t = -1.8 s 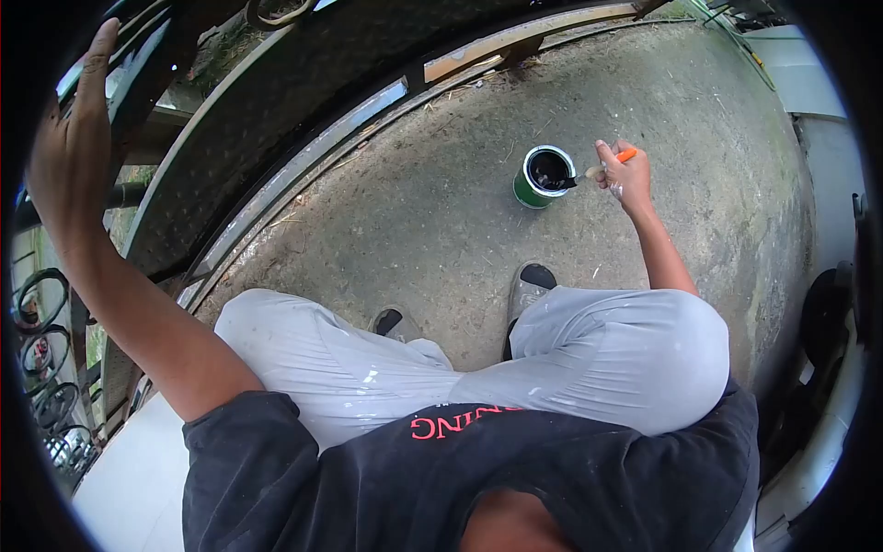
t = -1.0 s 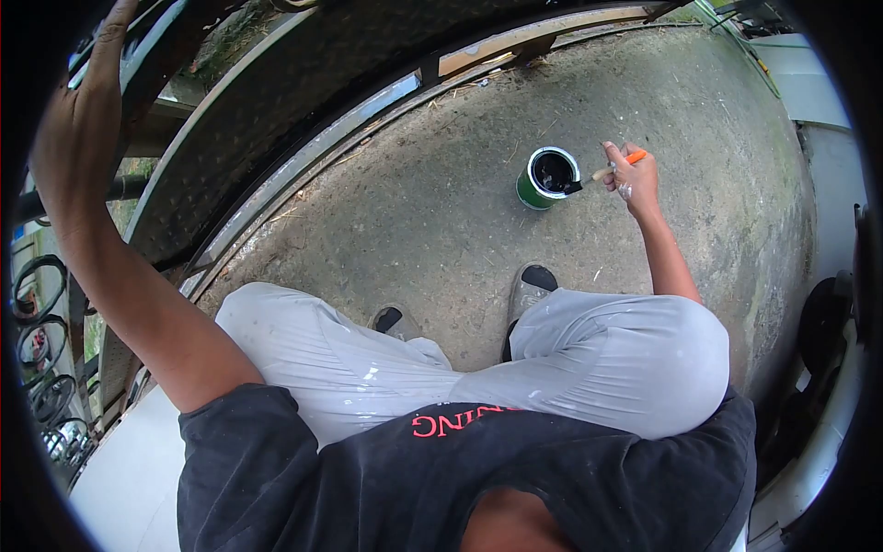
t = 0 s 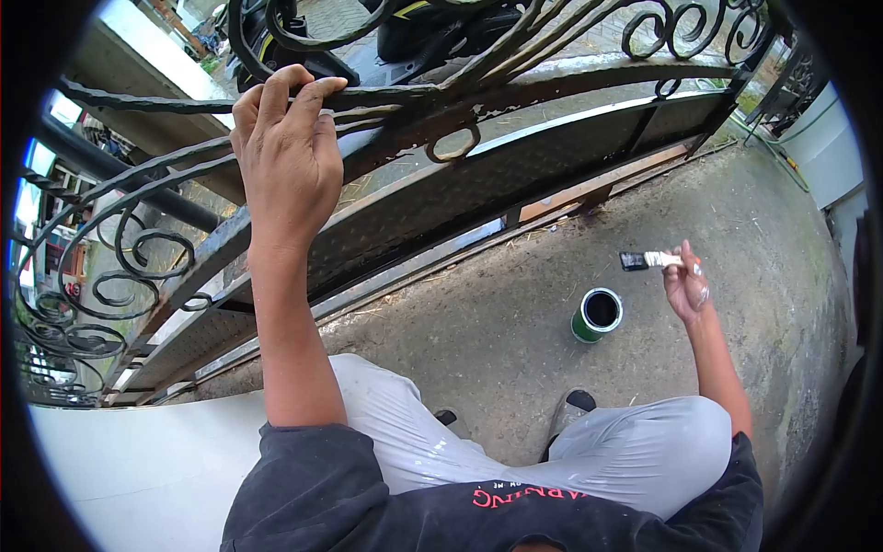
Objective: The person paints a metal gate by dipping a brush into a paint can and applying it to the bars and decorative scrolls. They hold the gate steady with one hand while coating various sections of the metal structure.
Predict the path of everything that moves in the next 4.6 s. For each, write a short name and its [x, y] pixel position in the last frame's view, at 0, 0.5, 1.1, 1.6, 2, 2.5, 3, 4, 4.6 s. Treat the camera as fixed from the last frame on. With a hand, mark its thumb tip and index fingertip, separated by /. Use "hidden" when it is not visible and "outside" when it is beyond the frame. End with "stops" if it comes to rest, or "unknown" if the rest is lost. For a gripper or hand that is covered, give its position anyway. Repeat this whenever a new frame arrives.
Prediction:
paintbrush with orange-tipped wooden handle: [662, 259] [552, 165] [461, 211] [466, 219] [474, 211] [491, 202] [500, 204] [495, 165] [510, 159]
left hand: [317, 117]/[337, 86] [316, 121]/[335, 86] [328, 122]/[341, 86] [327, 125]/[342, 82] [325, 126]/[340, 83] [330, 127]/[342, 85] stops
right hand: [688, 242]/[677, 251] [576, 155]/[564, 149] [479, 238]/[462, 226] [480, 242]/[469, 233] [490, 238]/[484, 231] [503, 228]/[502, 225] [514, 233]/[510, 227] [500, 181]/[495, 178] [514, 167]/[506, 161]

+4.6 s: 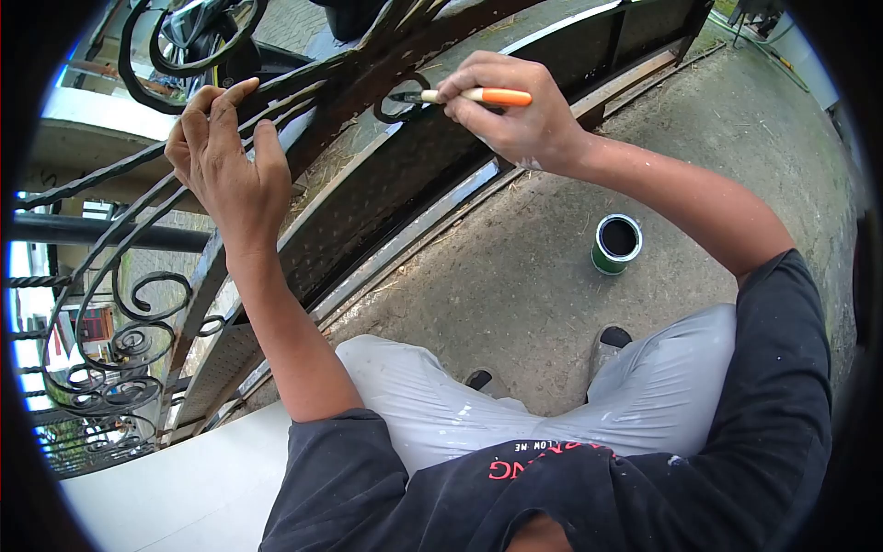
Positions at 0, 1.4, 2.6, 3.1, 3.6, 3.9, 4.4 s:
paintbrush with orange-tipped wooden handle: [450, 97] [456, 136] [405, 136] [407, 147] [419, 144] [461, 60] [485, 110]
left hand: [258, 126]/[254, 85] [250, 129]/[246, 82] [237, 145]/[229, 111] [236, 146]/[231, 113] [235, 144]/[227, 114] [237, 140]/[228, 110] [264, 122]/[262, 81]
right hand: [457, 103]/[447, 100] [470, 159]/[458, 152] [425, 152]/[415, 148] [431, 170]/[415, 169] [437, 174]/[430, 172] [421, 28]/[452, 33] [508, 95]/[498, 100]

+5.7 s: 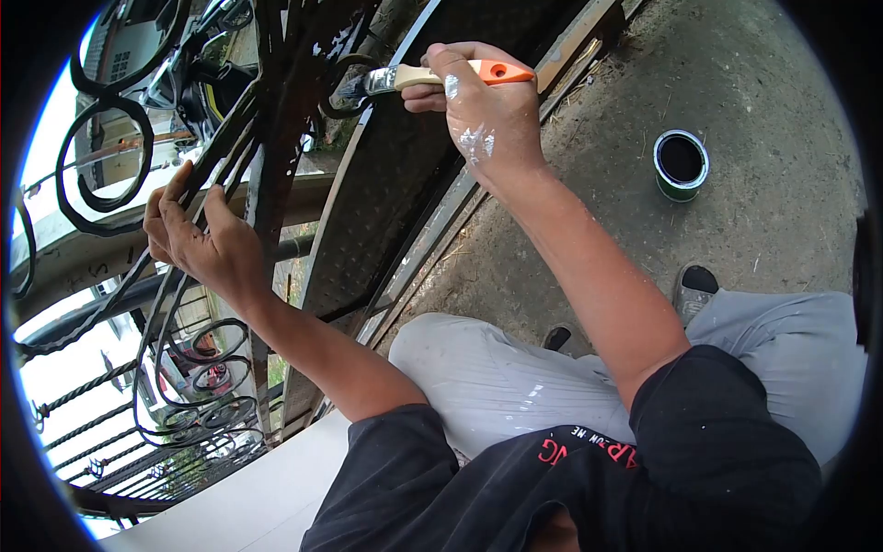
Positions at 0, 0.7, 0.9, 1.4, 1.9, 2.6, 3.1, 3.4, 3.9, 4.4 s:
paintbrush with orange-tipped wooden handle: [430, 77] [399, 89] [398, 71] [361, 115] [353, 116] [378, 102] [410, 80] [399, 77] [436, 76] [456, 53]
left hand: [210, 190]/[192, 166] [200, 186]/[187, 164] [200, 188]/[185, 165] [200, 198]/[181, 171] [194, 217]/[179, 201] [194, 214]/[178, 197] [197, 215]/[181, 198] [198, 216]/[182, 199] [197, 215]/[181, 200] [198, 218]/[184, 208]
right hand: [427, 54]/[423, 63] [402, 57]/[398, 73] [383, 55]/[393, 65] [350, 107]/[362, 108] [347, 121]/[361, 116] [383, 81]/[390, 79] [427, 57]/[427, 59] [414, 54]/[418, 57] [468, 71]/[453, 82] [504, 44]/[477, 55]

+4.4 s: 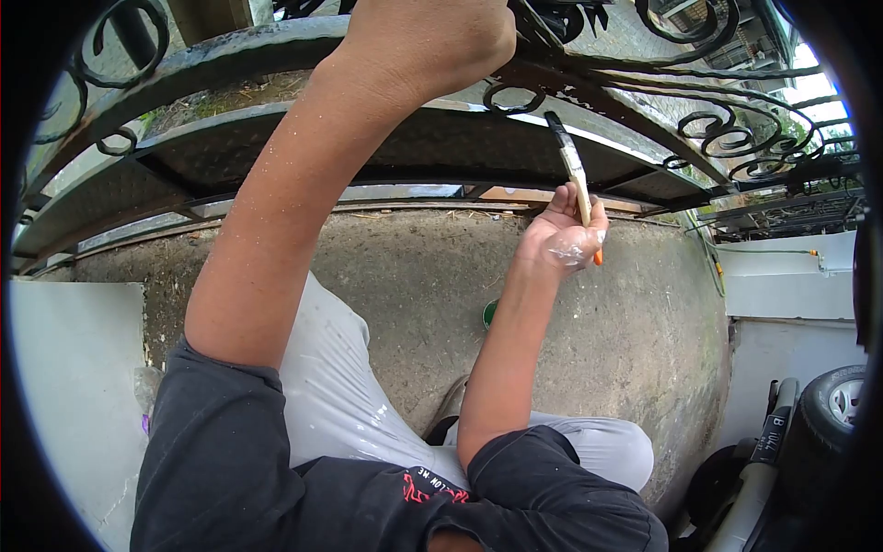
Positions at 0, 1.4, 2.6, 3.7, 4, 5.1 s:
paintbrush with orange-tipped wooden handle: [578, 179] [550, 175] [683, 210] [608, 168] [620, 176] [612, 270]
left hand: outside outside [503, 4]/outside [538, 6]/outside [537, 8]/outside [524, 0]/outside
right hand: [599, 208]/[585, 195] [575, 176]/[559, 175] [676, 207]/[677, 220] [615, 176]/[602, 159] [627, 183]/[614, 166] [619, 261]/[616, 265]

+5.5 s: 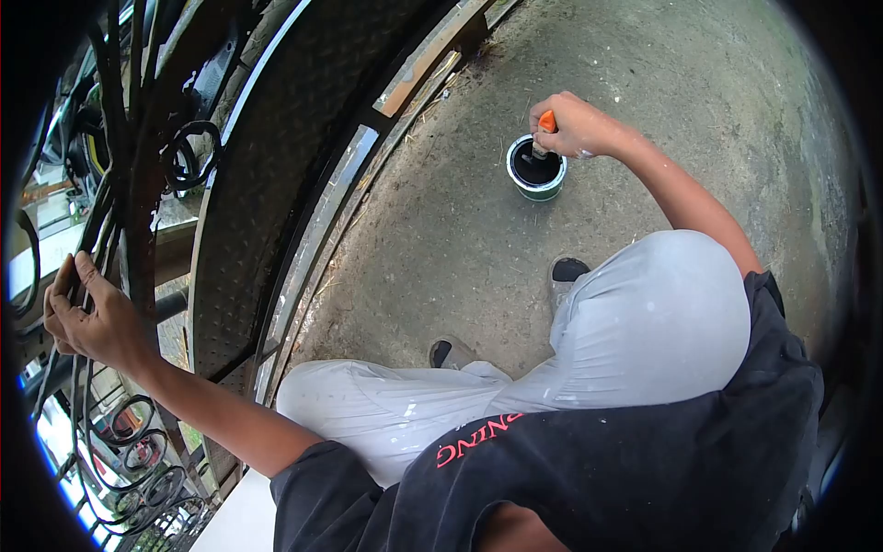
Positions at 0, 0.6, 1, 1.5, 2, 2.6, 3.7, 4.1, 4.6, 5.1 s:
paintbrush with orange-tipped wooden handle: [542, 141] [549, 122] [556, 130] [564, 125] [523, 63] [327, 23] [312, 7] outside [313, 5] [280, 27]
left hand: [79, 257]/[71, 260] [79, 256]/[70, 259] [80, 253]/[71, 256] [80, 251]/[71, 254] [81, 252]/[73, 263] [72, 231]/[65, 243] [76, 218]/[65, 232] stops
right hand: [541, 138]/[547, 137] [544, 105]/[553, 112] [546, 116]/[557, 122] [550, 107]/[564, 115] [543, 26]/[540, 37] outside/[346, 2] outside outside outside [295, 19]/[288, 16]

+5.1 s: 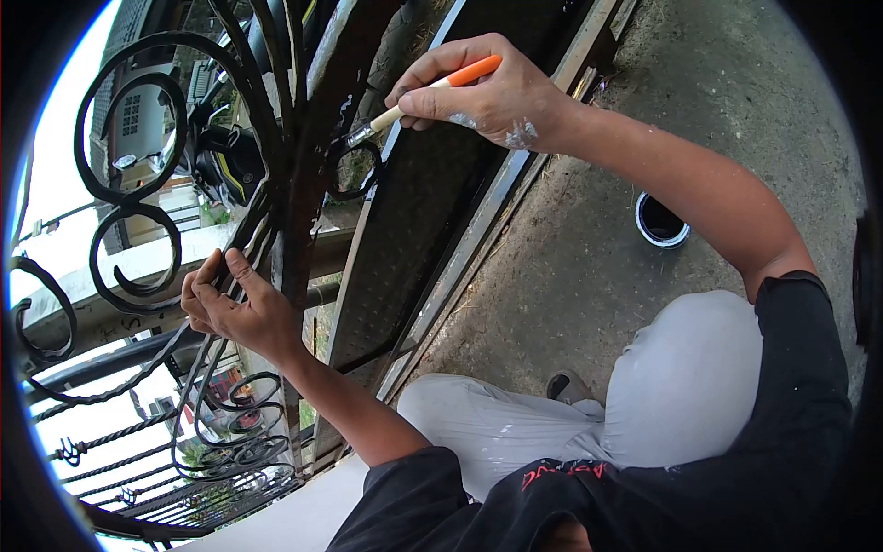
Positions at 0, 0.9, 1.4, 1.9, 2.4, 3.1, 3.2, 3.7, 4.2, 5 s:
paintbrush with orange-tipped wooden handle: [400, 112] [415, 182] [396, 242] [338, 211] [388, 207] [370, 264] [356, 255] [385, 242] [372, 233] [326, 286]
left hand: [229, 252]/[221, 256] [229, 248]/[219, 254] [231, 245]/[217, 246] [221, 272]/[217, 267] [233, 251]/[222, 235] [233, 254]/[219, 238] [233, 252]/[217, 237] [223, 274]/[216, 267] stops
right hand: [412, 107]/[406, 98] [440, 215]/[429, 205] [411, 257]/[405, 246] [295, 190]/[322, 184] [413, 201]/[396, 193] [387, 269]/[380, 261] [366, 259]/[364, 250] [397, 242]/[393, 233] [384, 234]/[380, 221] [329, 289]/[329, 284]

